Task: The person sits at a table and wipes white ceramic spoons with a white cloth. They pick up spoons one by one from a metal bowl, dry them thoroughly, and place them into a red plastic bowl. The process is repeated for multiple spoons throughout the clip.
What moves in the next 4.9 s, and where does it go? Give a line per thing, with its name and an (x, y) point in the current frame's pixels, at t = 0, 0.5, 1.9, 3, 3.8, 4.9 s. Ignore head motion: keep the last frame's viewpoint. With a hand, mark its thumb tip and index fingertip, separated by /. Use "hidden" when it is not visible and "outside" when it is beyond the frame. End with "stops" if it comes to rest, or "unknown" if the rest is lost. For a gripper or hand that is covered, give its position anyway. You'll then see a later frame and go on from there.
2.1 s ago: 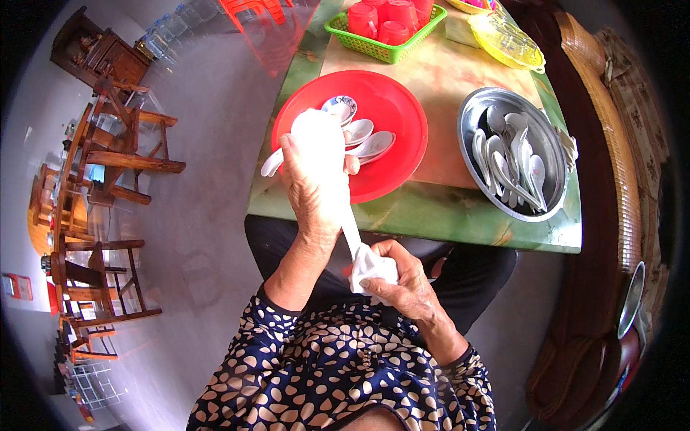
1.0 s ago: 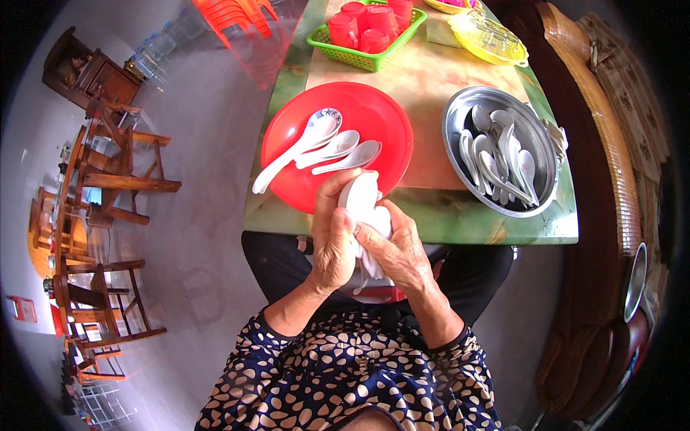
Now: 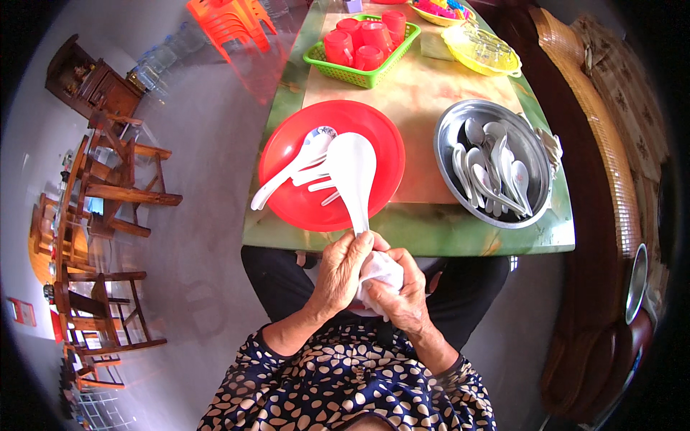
large white ladle spoon: (354, 192) (382, 213) (393, 233) (320, 164) (306, 151) (306, 151)
white wiping cloth: (381, 278) (391, 243) (379, 261) (416, 241) (419, 206) (403, 204)
left hand: (366, 233)/(381, 249) (365, 263)/(363, 285) (371, 274)/(363, 291) (316, 203)/(303, 188) (294, 170)/(279, 150) (488, 204)/(494, 189)
right hand: (367, 283)/(375, 264) (398, 254)/(407, 225) (380, 275)/(381, 257) (422, 251)/(418, 238) (412, 218)/(420, 200) (388, 218)/(394, 197)

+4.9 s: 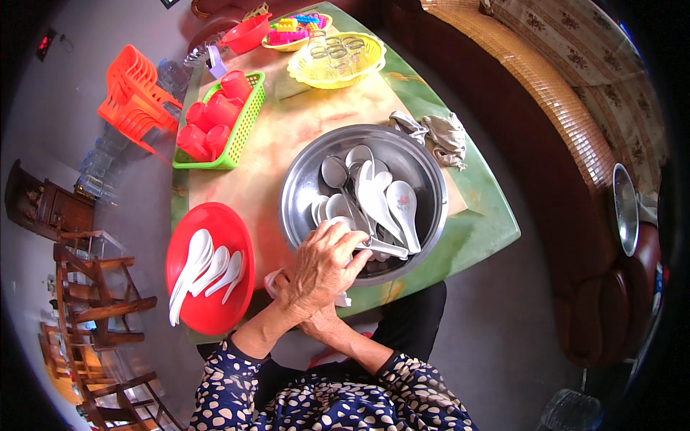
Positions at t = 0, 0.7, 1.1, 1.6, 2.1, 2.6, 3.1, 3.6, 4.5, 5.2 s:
white wiping cloth: (282, 283) (283, 289) (283, 289) (283, 289) (283, 289) (283, 289) (283, 289) (288, 286) (263, 318) (251, 337)
white spoon with pink flower: (404, 210) (404, 210) (404, 208) (411, 212) (360, 265) (372, 240) (239, 276) (248, 300) (277, 302) (272, 305)
left hand: (366, 253)/(365, 237) (358, 266)/(362, 251) (375, 282)/(375, 269) (366, 289)/(377, 276) (345, 309)/(342, 287) (360, 305)/(358, 281) (244, 291)/(267, 293) (248, 318)/(267, 312) (275, 336)/(282, 318) (271, 346)/(277, 322)
right hand: (281, 295)/(279, 274) (405, 269)/(409, 251) (406, 241)/(410, 217) (431, 234)/(430, 226) (379, 301)/(383, 300) (410, 273)/(394, 266) (311, 330)/(313, 313) (301, 303)/(292, 282) (275, 320)/(261, 308) (265, 342)/(251, 337)

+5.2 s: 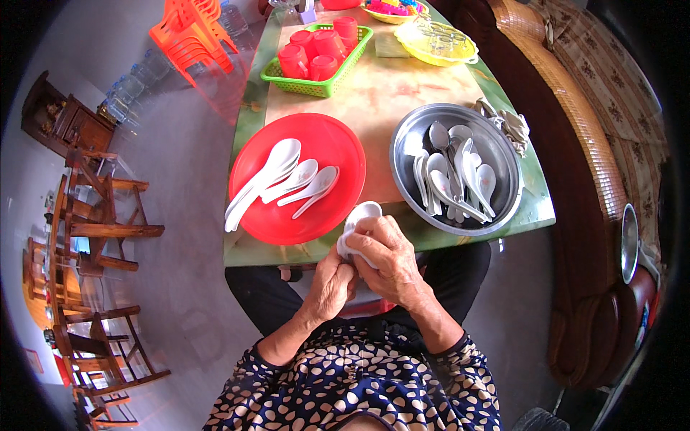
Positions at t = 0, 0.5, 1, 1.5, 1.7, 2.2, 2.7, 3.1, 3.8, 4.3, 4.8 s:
white wiping cloth: (351, 245) (347, 236) (361, 253) (368, 248) (375, 258) (376, 224) (366, 221) (351, 223) (348, 227) (364, 257) (352, 222)
white spoon with pink flower: (362, 223) (352, 221) (350, 232) (359, 240) (368, 237) (360, 225) (352, 213) (346, 203) (337, 198) (334, 204) (343, 211)
left hand: (349, 267)/(359, 244) (341, 262)/(353, 237) (347, 255)/(365, 252) (351, 256)/(363, 281) (357, 263)/(364, 292) (358, 262)/(364, 253) (348, 249)/(360, 252) (333, 228)/(346, 214) (323, 219)/(344, 202) (306, 214)/(325, 196) (322, 218)/(347, 211)
right hand: (357, 256)/(350, 245) (358, 244)/(351, 225) (362, 258)/(368, 234) (372, 254)/(366, 221) (370, 268)/(369, 233) (379, 212)/(381, 193) (370, 225)/(373, 196) (351, 242)/(353, 214) (354, 241)/(353, 211) (373, 267)/(369, 238) (351, 230)/(348, 207)

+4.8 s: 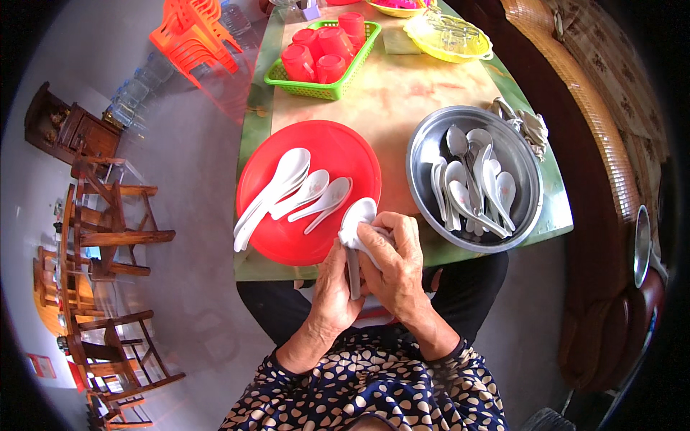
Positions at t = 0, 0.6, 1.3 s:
white wiping cloth: (367, 244) (366, 241) (360, 300)
left hand: (335, 238)/(362, 227) (338, 249)/(368, 234) (315, 234)/(356, 243)
right hand: (366, 250)/(362, 228) (371, 246)/(374, 225) (365, 305)/(354, 287)

